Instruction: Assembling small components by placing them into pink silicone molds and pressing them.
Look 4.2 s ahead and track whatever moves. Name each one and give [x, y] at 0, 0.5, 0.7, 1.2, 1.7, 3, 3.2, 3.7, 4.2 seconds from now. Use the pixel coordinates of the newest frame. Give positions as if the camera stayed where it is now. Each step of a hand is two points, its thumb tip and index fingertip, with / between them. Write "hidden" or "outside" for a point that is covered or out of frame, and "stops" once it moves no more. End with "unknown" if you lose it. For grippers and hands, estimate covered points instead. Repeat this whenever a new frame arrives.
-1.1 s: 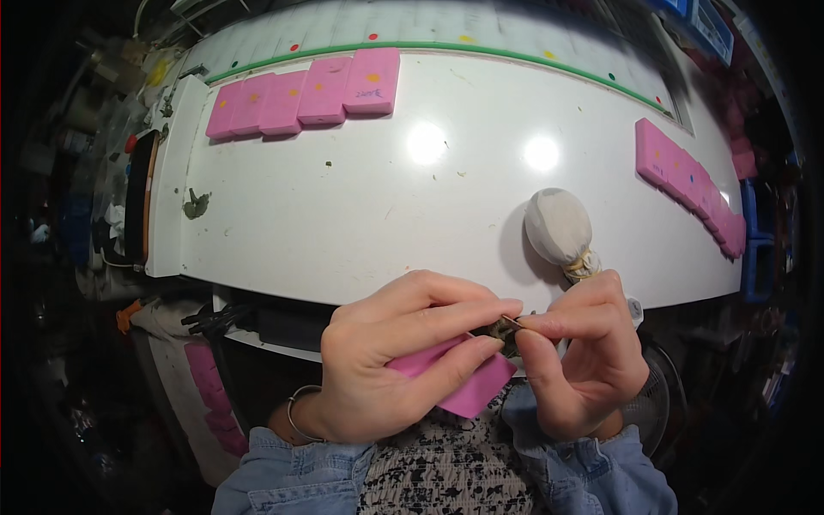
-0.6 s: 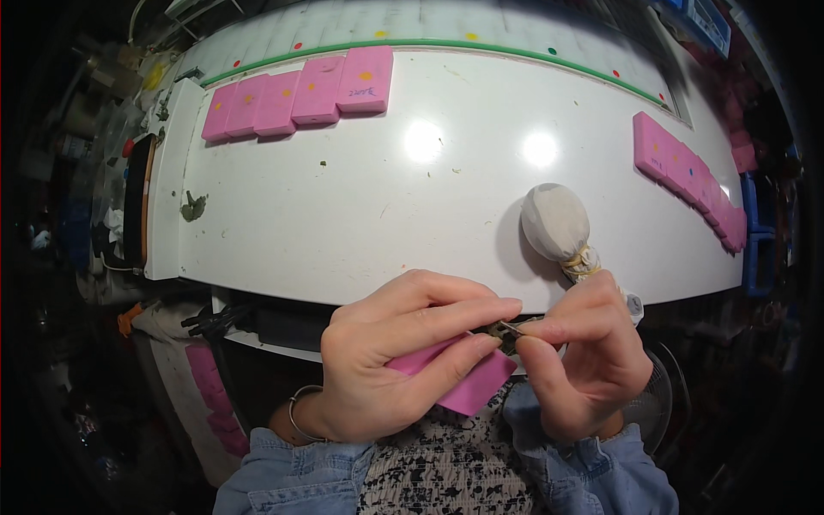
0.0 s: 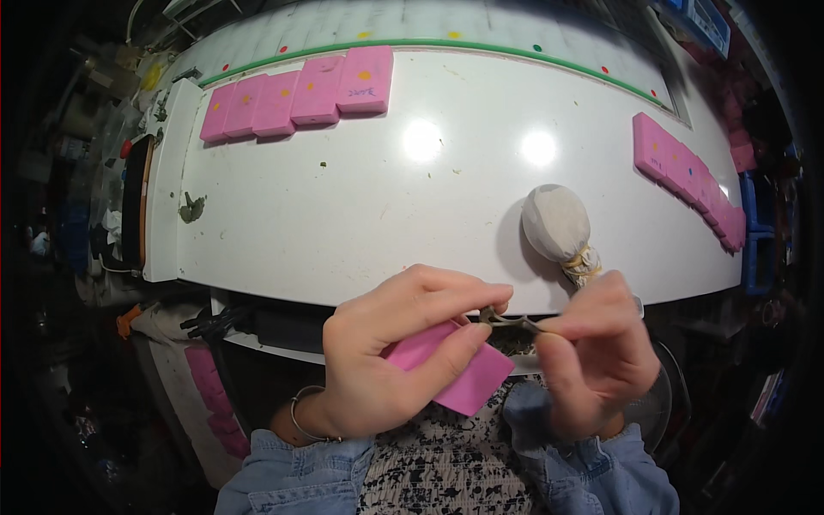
pink silicone mold: [458, 370] [459, 400] [459, 404] [462, 404] [464, 401] [466, 390] [465, 389] [462, 387] [455, 393]
small olive-green wax piece with stem: [488, 315] [477, 358] [475, 359] [479, 357] [482, 360] [485, 350] [486, 348] [481, 348] [475, 353]
small thin metal blade: [528, 324] [515, 338] [512, 344] [514, 333] [516, 335] [498, 330] [495, 326] [507, 322] [489, 332]
left hand: [475, 331]/[495, 293] [477, 337]/[517, 319] [482, 336]/[519, 319] [487, 338]/[522, 313] [486, 339]/[522, 315] [472, 327]/[508, 307] [470, 325]/[505, 305] [466, 325]/[500, 309] [459, 329]/[497, 316]
right hand: [533, 334]/[553, 324] [509, 348]/[530, 330] [508, 354]/[524, 336] [520, 344]/[533, 328] [523, 341]/[540, 333] [512, 354]/[515, 324] [512, 361]/[513, 325] [514, 342]/[521, 319] [503, 346]/[504, 329]

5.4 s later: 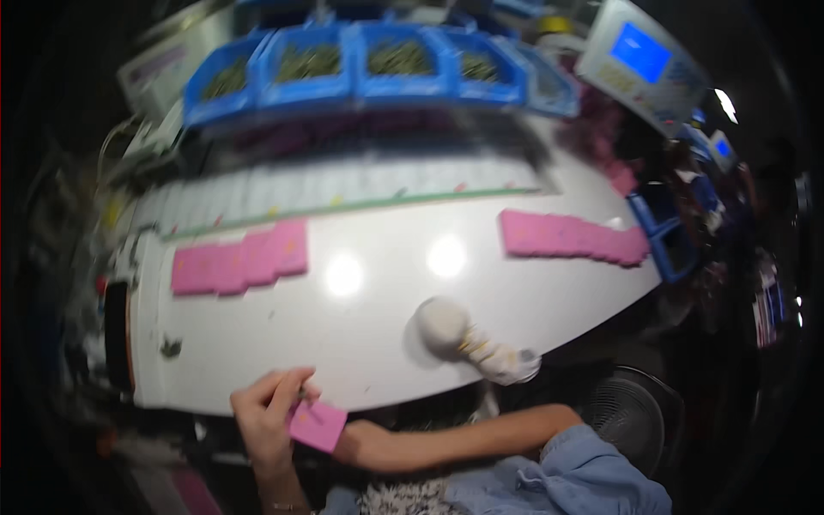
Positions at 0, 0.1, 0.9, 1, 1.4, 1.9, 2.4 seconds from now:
pink silicone mold: [317, 425] [330, 414] [392, 355] [392, 353] [374, 353] [414, 350] [389, 345]
small olive-green wax piece with stem: [310, 407] [324, 391] hidden hidden hidden hidden hidden
white cloth powder pouch: [458, 335] [458, 335] [458, 335] [458, 335] [458, 335] [452, 319] [443, 301]
left hand: [303, 377]/[316, 374] [309, 368]/[321, 366] [363, 309]/[394, 320] [361, 307]/[395, 318] [324, 285]/[379, 290] [374, 315]/[431, 281] [356, 296]/[381, 282]
right hand: [336, 446]/[320, 433] [359, 451]/[348, 440] [568, 43]/[565, 34] [579, 12]/outside [407, 340]/[389, 304] [424, 271]/[396, 305] [470, 335]/[455, 282]

